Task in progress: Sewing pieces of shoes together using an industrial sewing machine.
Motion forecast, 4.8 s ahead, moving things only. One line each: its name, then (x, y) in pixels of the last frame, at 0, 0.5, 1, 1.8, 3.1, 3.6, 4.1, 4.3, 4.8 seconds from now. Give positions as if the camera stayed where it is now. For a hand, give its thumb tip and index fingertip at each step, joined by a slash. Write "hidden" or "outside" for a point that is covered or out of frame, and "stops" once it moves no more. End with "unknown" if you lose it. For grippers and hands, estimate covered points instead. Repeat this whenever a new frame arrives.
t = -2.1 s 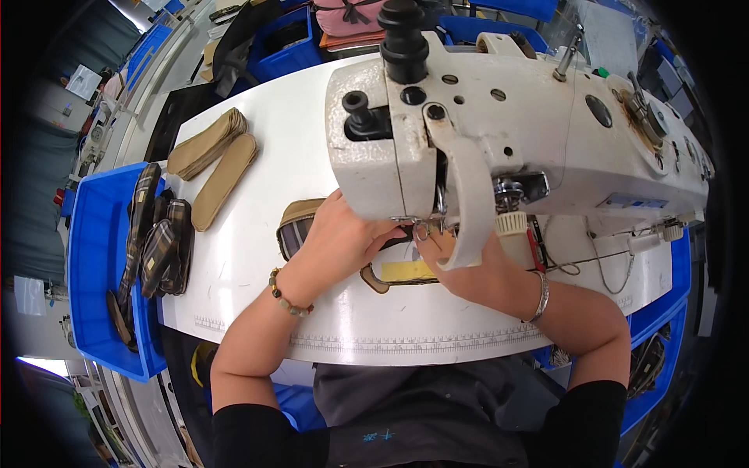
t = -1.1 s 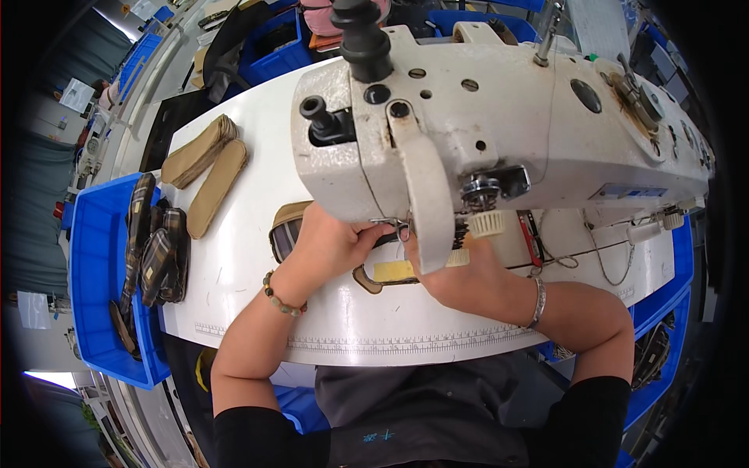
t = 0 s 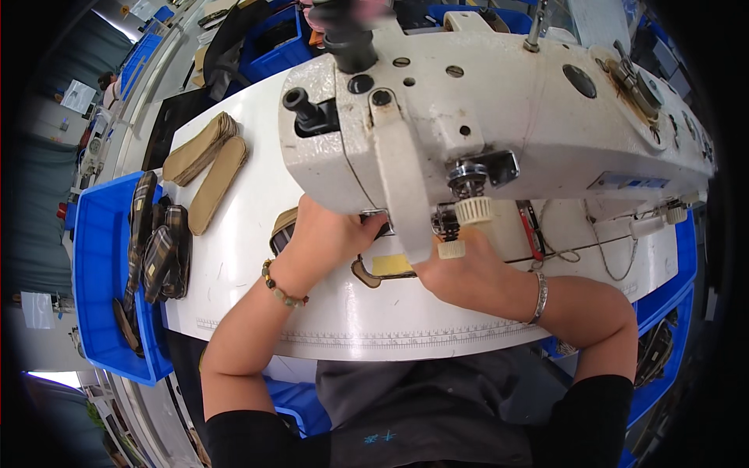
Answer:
plaid fabric shoe piece with tan sole: (328, 232) (333, 254) (358, 279) (366, 282) (379, 285) (379, 277) (385, 266) stops
left hand: (379, 218)/(384, 196) (383, 214)/(384, 189) (385, 221)/(375, 198) (388, 215)/(369, 205) (378, 242)/(388, 227) (374, 255)/(386, 226) (365, 311)/(397, 269) (379, 313)/(404, 273) (380, 308)/(407, 275)
right hand: (428, 262)/(409, 233) (427, 263)/(418, 246) (423, 276)/(426, 272) (427, 284)/(432, 281) (422, 308)/(418, 284) (419, 303)/(417, 275) (419, 309)/(428, 294) (421, 325)/(431, 313) (419, 329)/(432, 321)

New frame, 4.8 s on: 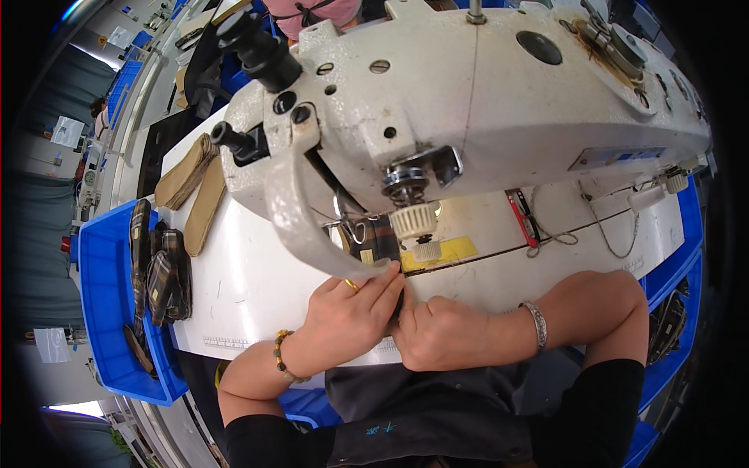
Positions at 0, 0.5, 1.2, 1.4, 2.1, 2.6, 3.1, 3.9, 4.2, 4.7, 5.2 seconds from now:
plaid fabric shoe piece with tan sole: (374, 267) (369, 257) (370, 241) (373, 242) (365, 241) (363, 246) (374, 237) (362, 237) (365, 232) (371, 233) (371, 231)
left hand: (376, 311)/(398, 275) (380, 284)/(395, 252) (366, 271)/(379, 256) (360, 267)/(377, 250) (363, 265)/(375, 252) (373, 286)/(386, 257) (371, 282)/(389, 258) (376, 263)/(390, 245) (371, 256)/(385, 234) (360, 252)/(366, 231) (359, 245)/(372, 228)
right hand: (417, 328)/(429, 320) (416, 301)/(421, 289) (403, 255)/(411, 252) (406, 251)/(410, 247) (410, 262)/(421, 263) (412, 287)/(422, 284) (417, 293)/(411, 277) (417, 287)/(421, 278) (410, 282)/(417, 280) (410, 258)/(418, 257) (408, 247)/(405, 234)

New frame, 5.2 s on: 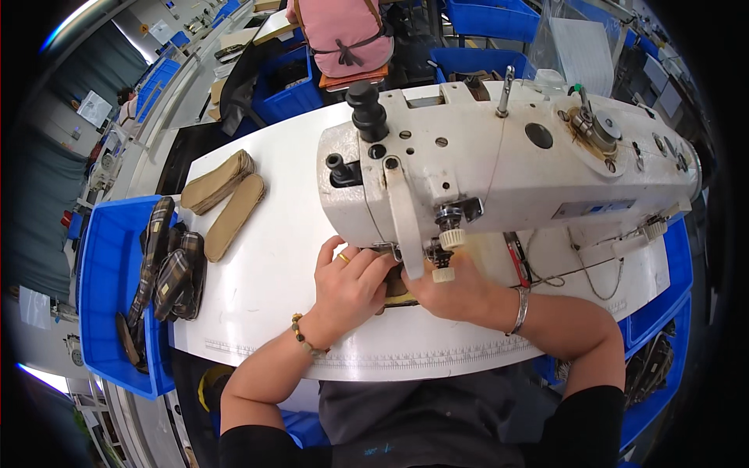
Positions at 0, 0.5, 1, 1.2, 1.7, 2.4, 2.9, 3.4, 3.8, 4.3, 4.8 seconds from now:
plaid fabric shoe piece with tan sole: (386, 263) (382, 266) (382, 264) (381, 264) (382, 256) (378, 247) (386, 250) (369, 228) (380, 251) (381, 260) (386, 265)
left hand: (374, 274)/(389, 260) (392, 289)/(399, 268) (391, 285)/(399, 271) (391, 288)/(401, 275) (381, 265)/(390, 255) (386, 260)/(387, 248) (368, 258)/(379, 245) (382, 254)/(390, 247) (377, 266)/(385, 253) (382, 273)/(383, 264) (384, 265)/(392, 248)
right hand: (416, 282)/(414, 270) (419, 287)/(411, 278) (420, 311)/(427, 310) (421, 313)/(428, 312) (420, 291)/(407, 265) (403, 260)/(405, 256) (410, 259)/(414, 254) (413, 259)/(415, 259) (410, 265)/(412, 266) (416, 282)/(408, 271) (422, 299)/(406, 273)

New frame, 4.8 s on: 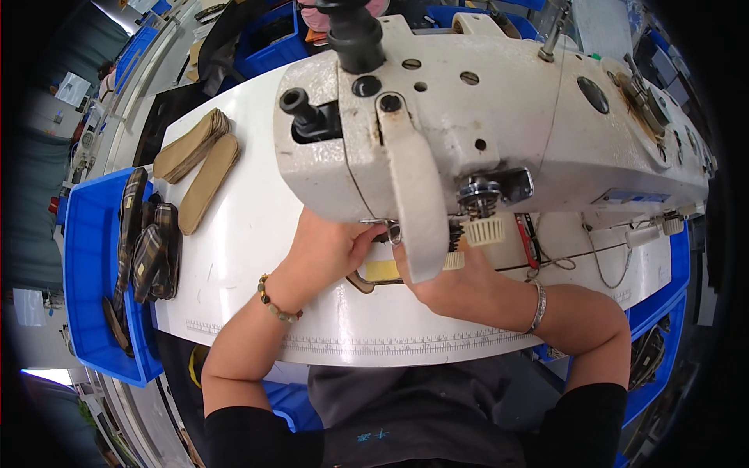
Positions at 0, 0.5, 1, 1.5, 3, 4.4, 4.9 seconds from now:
plaid fabric shoe piece with tan sole: (377, 234) (376, 235) (372, 233) (376, 233) (366, 227) (322, 219) (320, 234)
left hand: (374, 234)/(384, 215) (377, 229)/(379, 211) (375, 224)/(380, 205) (381, 235)/(386, 213) (382, 222)/(383, 204) (385, 229)/(368, 187) (378, 223)/(365, 192)
right hand: (417, 273)/(400, 244) (416, 272)/(397, 244) (415, 268)/(391, 243) (418, 274)/(396, 249) (419, 258)/(407, 237) (417, 270)/(408, 252) (420, 269)/(426, 265)

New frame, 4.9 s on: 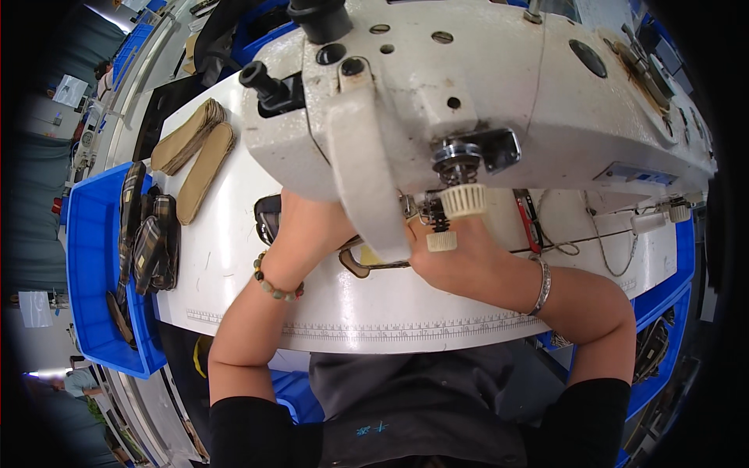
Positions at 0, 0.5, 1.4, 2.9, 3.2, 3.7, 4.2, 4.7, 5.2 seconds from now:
plaid fabric shoe piece with tan sole: (316, 219) (324, 223) (325, 231) (323, 213) (321, 220) stops
left hand: (374, 207)/(361, 175) (346, 216)/(361, 208) (359, 225)/(369, 211) (366, 232)/(385, 211) (364, 235)/(388, 214) (360, 232)/(381, 216) (362, 227)/(384, 217) (366, 229)/(382, 218) (371, 225)/(381, 217)
right hand: (419, 253)/(425, 249) (397, 239)/(387, 226) (409, 260)/(401, 245) (406, 267)/(401, 258) (407, 264)/(406, 262) (407, 263)/(401, 252) (403, 261)/(394, 244) (403, 266)/(405, 259) (401, 260)/(404, 257)

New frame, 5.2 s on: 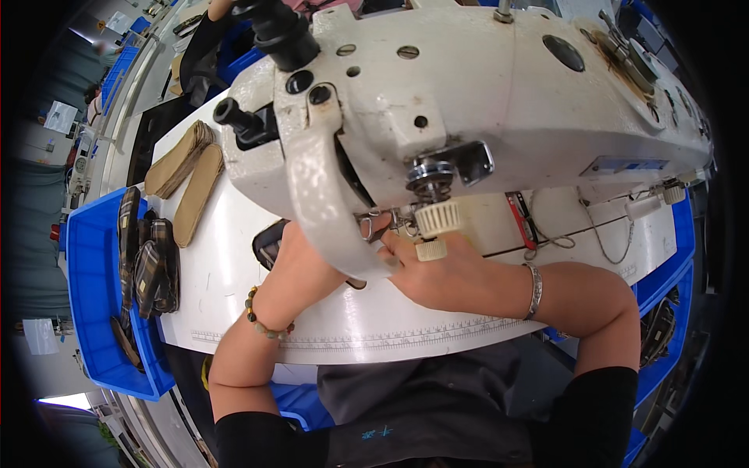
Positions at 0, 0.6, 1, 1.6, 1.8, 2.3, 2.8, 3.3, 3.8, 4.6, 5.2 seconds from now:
plaid fabric shoe piece with tan sole: (316, 239) (338, 262) (341, 265) (348, 279) (348, 279) (365, 286) (368, 281) (365, 280) (361, 276) (354, 272) (369, 266)
left hand: (364, 236)/(373, 227) (359, 240)/(352, 231) (365, 243)/(353, 237) (337, 220)/(341, 211) (341, 237)/(367, 224) (367, 244)/(375, 232) (366, 266)/(372, 252) (346, 250)/(332, 259) (364, 275)/(373, 255) (350, 257)/(366, 239) (375, 287)/(391, 268)
right hand: (397, 268)/(400, 265) (394, 268)/(392, 259) (394, 270)/(393, 260) (396, 261)/(392, 252) (400, 269)/(387, 253) (404, 272)/(403, 265) (401, 268)/(404, 262) (396, 276)/(398, 271) (392, 302)/(400, 299) (399, 305)/(403, 294) (411, 329)/(418, 316)

